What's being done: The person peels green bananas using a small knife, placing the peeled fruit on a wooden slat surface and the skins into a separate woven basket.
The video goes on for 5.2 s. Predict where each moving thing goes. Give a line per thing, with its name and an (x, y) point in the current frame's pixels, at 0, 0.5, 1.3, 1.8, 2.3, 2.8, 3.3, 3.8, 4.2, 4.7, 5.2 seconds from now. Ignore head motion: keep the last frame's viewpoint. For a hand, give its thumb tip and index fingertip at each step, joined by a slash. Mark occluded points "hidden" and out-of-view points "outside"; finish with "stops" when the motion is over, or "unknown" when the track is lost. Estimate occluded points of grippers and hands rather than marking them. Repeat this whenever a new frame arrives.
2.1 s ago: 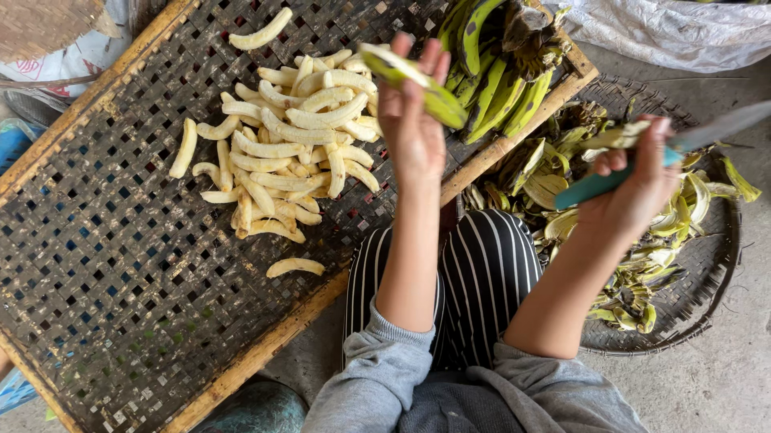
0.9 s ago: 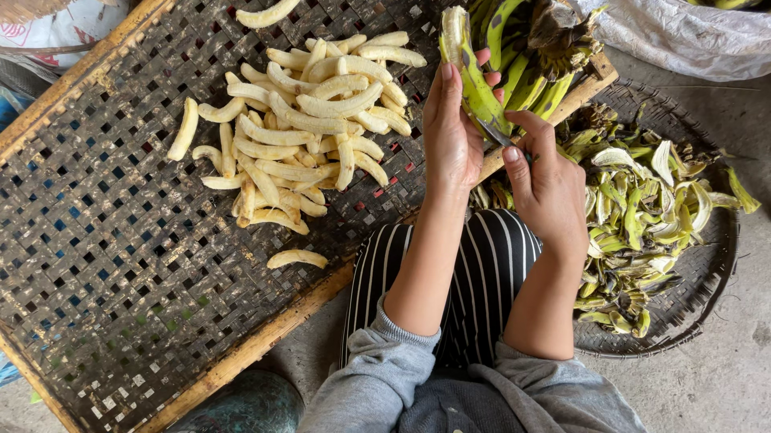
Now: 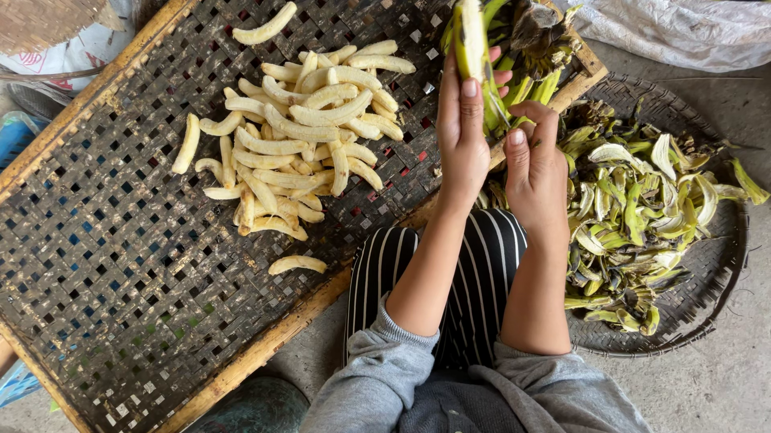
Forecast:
knife with teal handle: (506, 123) (515, 109) (521, 135) (545, 126) (569, 126) (557, 133) (620, 150) (625, 143) (668, 166) (585, 142) (527, 131)
banana: (472, 54) (493, 57) (494, 68) (508, 68) (496, 88) (498, 103) (507, 137) (522, 124) (549, 126) (245, 112) (219, 114)
banana: hidden hidden hidden hidden hidden hidden hidden hidden hidden (542, 99) (523, 90)
wide banana peel: hidden hidden hidden hidden hidden hidden hidden (599, 92) (659, 120) (711, 230) (711, 230)
left hand: (469, 88)/(465, 46) (484, 90)/(476, 46) (461, 76)/(472, 32) (514, 92)/(505, 57) (477, 81)/(492, 56) (514, 93)/(504, 67) (525, 149)/(530, 106) (515, 106)/(527, 71) (524, 102)/(541, 93) (279, 111)/(297, 95) (360, 73)/(360, 41)
right hand: (518, 125)/(520, 108) (525, 119)/(526, 100) (537, 120)/(518, 109) (499, 117)/(519, 119) (548, 108)/(551, 112) (571, 121)/(540, 110) (604, 147)/(586, 133) (638, 142)/(617, 125) (681, 157)/(674, 130) (593, 102)/(601, 93) (539, 91)/(529, 108)

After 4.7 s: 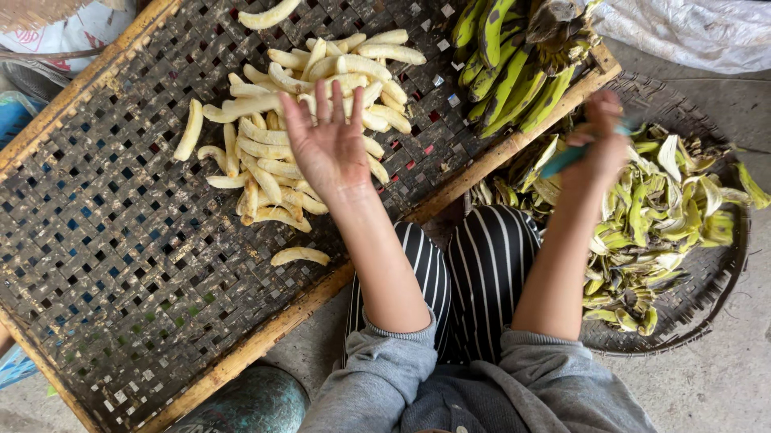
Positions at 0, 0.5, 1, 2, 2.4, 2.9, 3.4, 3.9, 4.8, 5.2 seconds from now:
knife with teal handle: (590, 144) (532, 131) (542, 136) (505, 116) (467, 138) (702, 159) (571, 132) (557, 128) (654, 144) (709, 171)
banana: (249, 105) (219, 111) stops
banana: (548, 100) (530, 91) (549, 94) (451, 110) (443, 88) (493, 153) (501, 108) (513, 112) (508, 87) (504, 105)
left hand: (286, 104)/(304, 89) (369, 68)/(369, 36) (482, 76)/(480, 65) (395, 74)/(415, 71) (454, 65)/(448, 50) (506, 184)/(510, 156) (511, 101)/(515, 93) (506, 85)/(519, 79) (494, 77)/(506, 50) (494, 77)/(497, 69)
right hand: (599, 105)/(607, 95) (545, 92)/(535, 109) (560, 78)/(550, 94) (510, 123)/(514, 102) (484, 143)/(477, 145) (727, 163)/(683, 163) (539, 127)/(549, 117) (551, 109)/(535, 122) (673, 129)/(632, 128) (623, 153)/(716, 116)

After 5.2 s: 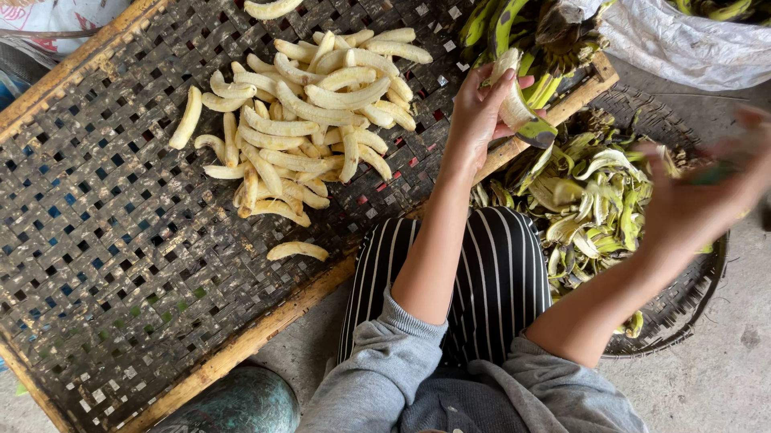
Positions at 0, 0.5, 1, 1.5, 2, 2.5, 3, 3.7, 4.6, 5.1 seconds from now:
knife with teal handle: (717, 171) (554, 144) (670, 141) (582, 107) (593, 108) (627, 125) (615, 110) (606, 110) (565, 80) (571, 121)
banana: (516, 102) (518, 98) (522, 103) (521, 104) (513, 75) (356, 121) (395, 156) stops
banana: hidden hidden hidden hidden hidden hidden (516, 62) (490, 75) (535, 88) (531, 105)
left hand: (510, 72)/(511, 65) (518, 77)/(506, 73) (522, 95)/(522, 61) (523, 99)/(526, 57) (508, 67)/(505, 33) (438, 50)/(404, 24) (506, 75)/(497, 56) (447, 68)/(476, 71) (540, 84)/(552, 50) (566, 120)/(556, 89)
right hand: (633, 152)/(726, 119) (519, 139)/(549, 115) (644, 117)/(676, 103) (532, 84)/(547, 80) (580, 73)/(568, 76) (609, 101)/(612, 93) (602, 84)/(598, 88) (592, 86)/(585, 89) (576, 88)/(569, 63) (602, 96)/(571, 93)

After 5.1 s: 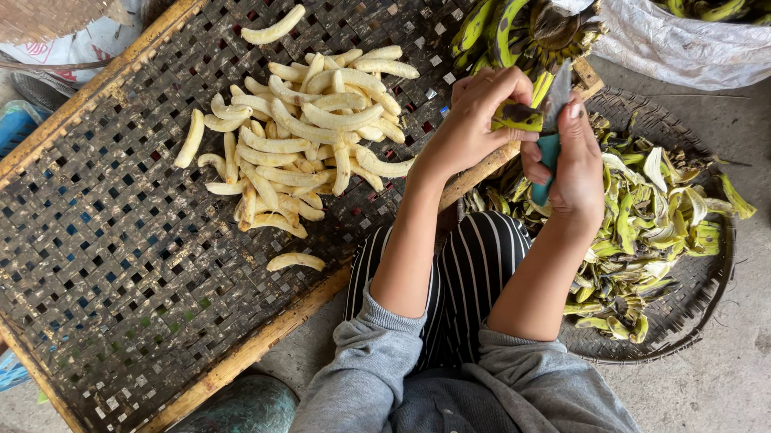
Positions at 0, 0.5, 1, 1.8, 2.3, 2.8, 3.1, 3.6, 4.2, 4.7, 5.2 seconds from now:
knife with teal handle: (549, 130) (676, 152) (488, 117) (475, 121) (490, 124) (611, 127) (738, 171) (586, 124) (597, 123) (694, 181) (545, 109)
banana: (512, 115) (439, 66) (449, 71) (439, 78) (447, 80) (476, 121) (495, 108) (521, 93) (496, 83) (477, 79) (501, 82)
left hand: (546, 129)/(534, 99) (419, 65)/(418, 22) (430, 56)/(433, 25) (432, 48)/(446, 30) (446, 51)/(453, 32) (504, 103)/(514, 106) (524, 85)/(532, 89) (541, 110)/(549, 88) (474, 62)/(485, 48) (457, 58)/(458, 49) (493, 65)/(504, 50)
right hand: (577, 106)/(548, 104) (719, 136)/(667, 138) (486, 123)/(494, 99) (478, 130)/(479, 113) (465, 125)/(473, 119) (590, 104)/(589, 110) (699, 139)/(729, 130) (572, 94)/(566, 91) (598, 99)/(580, 109) (741, 148)/(707, 151) (514, 94)/(525, 87)

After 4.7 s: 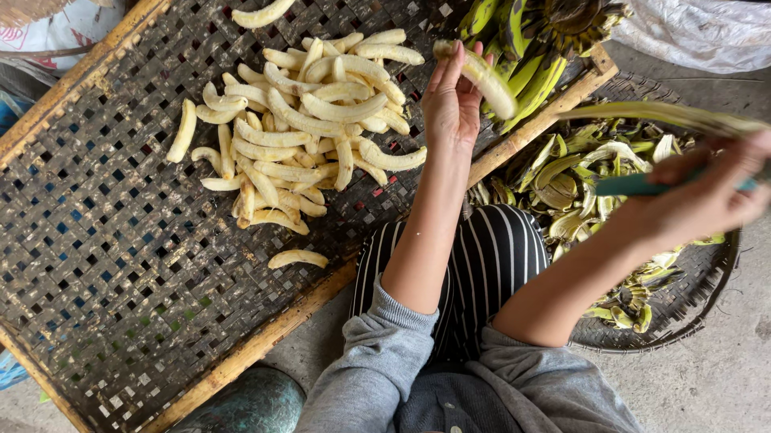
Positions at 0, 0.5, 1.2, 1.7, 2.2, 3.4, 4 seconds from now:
knife with teal handle: (711, 180) (555, 106) (614, 118) (581, 134) (596, 110) (527, 86) (530, 108)
banana: (484, 76) (513, 84) (499, 67) (318, 105) stops
banana: hidden hidden hidden (508, 93) (519, 72) (514, 76) (496, 97)
left hand: (460, 49)/(461, 39) (499, 57)/(510, 41) (518, 63)/(514, 40) (488, 63)/(443, 66) (513, 87)/(490, 91) (519, 83)/(528, 41) (518, 110)/(506, 72)
right hand: (764, 148)/(726, 150) (522, 90)/(534, 82) (607, 101)/(590, 107) (602, 100)/(590, 101) (592, 90)/(580, 88) (536, 93)/(545, 63) (550, 93)/(534, 97)

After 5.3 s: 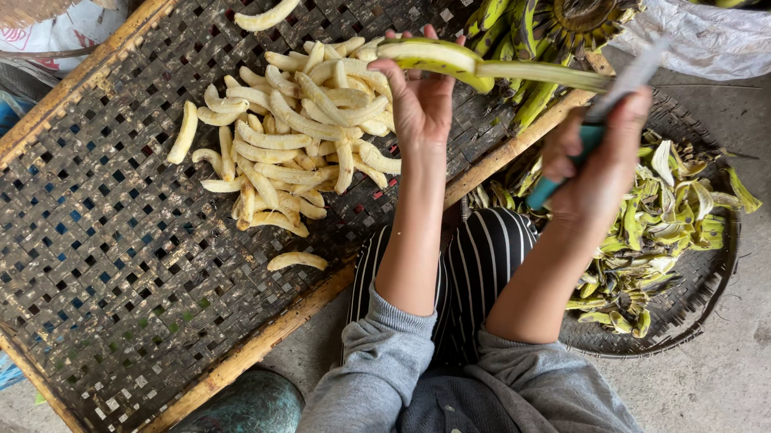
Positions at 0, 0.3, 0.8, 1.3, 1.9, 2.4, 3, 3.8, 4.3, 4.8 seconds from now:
knife with teal handle: (594, 121) (747, 186) (552, 105) (577, 112) (646, 142) (604, 135) (567, 129) (548, 77) (465, 101) (476, 90)
banana: (434, 57) (429, 68) (509, 81) (521, 71) (474, 59) (289, 65) (287, 50) stops
banana: hidden hidden hidden hidden (542, 86) (542, 86) (555, 70) (470, 47) (421, 67) (439, 63)
left hand: (379, 65)/(392, 31) (384, 62)/(398, 43) (494, 63)/(507, 42) (533, 74)/(522, 47) (462, 48)/(460, 29) (335, 61)/(294, 48) (386, 45)/(383, 25) (474, 57)/(477, 49) (421, 53)/(434, 58) (451, 54)/(454, 52)
right hand: (651, 107)/(589, 123) outside/(732, 174) (523, 89)/(534, 92) (562, 88)/(549, 101) (684, 117)/(643, 115) (525, 110)/(578, 92) (580, 100)/(549, 68) (540, 90)/(535, 85) (464, 101)/(487, 64) (479, 92)/(502, 72)

